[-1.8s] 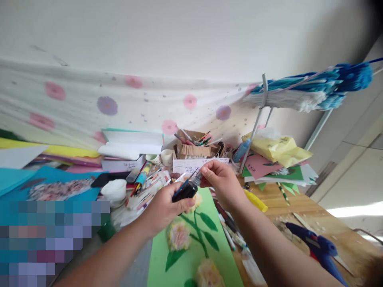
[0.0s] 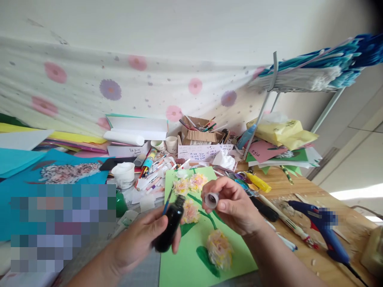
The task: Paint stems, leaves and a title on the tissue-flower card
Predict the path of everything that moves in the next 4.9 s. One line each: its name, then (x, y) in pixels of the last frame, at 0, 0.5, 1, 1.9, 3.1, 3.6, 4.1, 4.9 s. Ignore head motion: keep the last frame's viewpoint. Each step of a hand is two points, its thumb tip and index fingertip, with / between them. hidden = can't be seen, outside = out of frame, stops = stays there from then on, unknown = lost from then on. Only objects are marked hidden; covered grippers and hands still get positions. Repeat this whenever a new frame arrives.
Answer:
small black bottle: (169, 226) (146, 202) (139, 208) (136, 194) (163, 214) (162, 213) (164, 218) (164, 216)
clear nozzle cap: (211, 200) (188, 218) (153, 229) stops
thin blue paintbrush: (167, 204) (128, 214) (121, 212) (152, 257) (225, 248) (238, 218) (233, 217) (240, 218)
left hand: (170, 213)/(180, 228) (151, 203)/(150, 197) (151, 218)/(148, 199) (141, 193)/(144, 190) (167, 218)/(167, 205) (166, 219)/(165, 206) (168, 228)/(168, 214) (165, 226)/(166, 212)
right hand: (218, 209)/(216, 194) (184, 226)/(188, 213) (163, 222)/(156, 216) outside (217, 259)/(203, 253) (257, 212)/(247, 214) (248, 214)/(241, 215) (251, 217)/(244, 211)

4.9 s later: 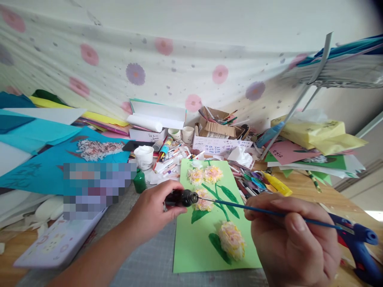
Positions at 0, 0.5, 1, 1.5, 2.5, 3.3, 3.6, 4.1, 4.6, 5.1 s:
small black bottle: (181, 199) (180, 198) (174, 187) (168, 176) (139, 162) (185, 202) (207, 252) (207, 265) (207, 265) (199, 229)
thin blue paintbrush: (269, 212) (270, 208) (187, 237) (203, 233) (173, 244) (263, 177) (243, 191) (231, 195) (236, 189) (260, 191)
green card with tissue flowers: (212, 210) (212, 210) (214, 209) (213, 208) (219, 198) (222, 197) stops
right hand: (281, 214)/(276, 206) (290, 207)/(284, 204) outside/(185, 275) (207, 270)/(202, 268) (186, 285)/(196, 283) (280, 165)/(265, 170) (249, 180)/(245, 190) (236, 183)/(233, 194) (239, 180)/(238, 189) (279, 173)/(271, 186)

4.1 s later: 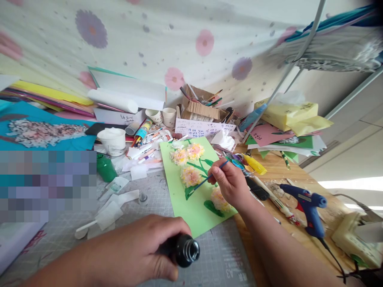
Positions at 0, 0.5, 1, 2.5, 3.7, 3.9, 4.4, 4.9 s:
small black bottle: (181, 249) (180, 249) (175, 214) (170, 231) (171, 233) stops
thin blue paintbrush: (208, 178) (214, 172) (237, 172) (215, 174) (210, 176) (210, 176) (212, 176) (213, 174)
left hand: (184, 282)/(189, 250) (182, 286)/(189, 252) (182, 234)/(181, 217) (166, 254)/(181, 228) (168, 256)/(180, 230) stops
right hand: (213, 166)/(211, 177) (217, 162)/(217, 172) (257, 152)/(249, 167) (222, 160)/(219, 172) (216, 165)/(212, 175) stops

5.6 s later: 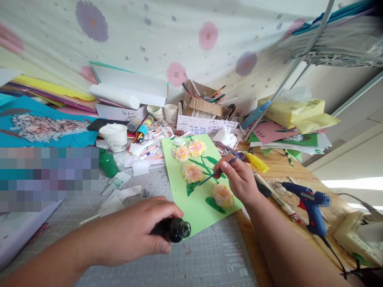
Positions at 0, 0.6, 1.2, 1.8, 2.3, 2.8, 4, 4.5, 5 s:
small black bottle: (172, 230) (173, 229) (171, 227) (172, 213) (172, 215) (171, 218) (170, 222) stops
thin blue paintbrush: (214, 174) (220, 169) (227, 168) (227, 182) (230, 179) (253, 184) (243, 193) stops
left hand: (170, 251)/(181, 227) (170, 251)/(180, 228) (170, 247)/(179, 225) (176, 233)/(173, 219) (176, 234)/(174, 219) (177, 239)/(177, 224) (176, 242)/(183, 221) (177, 244)/(183, 222) (175, 241)/(183, 220)
right hand: (221, 161)/(217, 173) (227, 157)/(222, 168) (238, 154)/(231, 165) (241, 167)/(233, 176) (249, 161)/(241, 171) (270, 167)/(262, 179) (247, 182)/(245, 197) (246, 183)/(241, 194) (244, 182)/(241, 195)

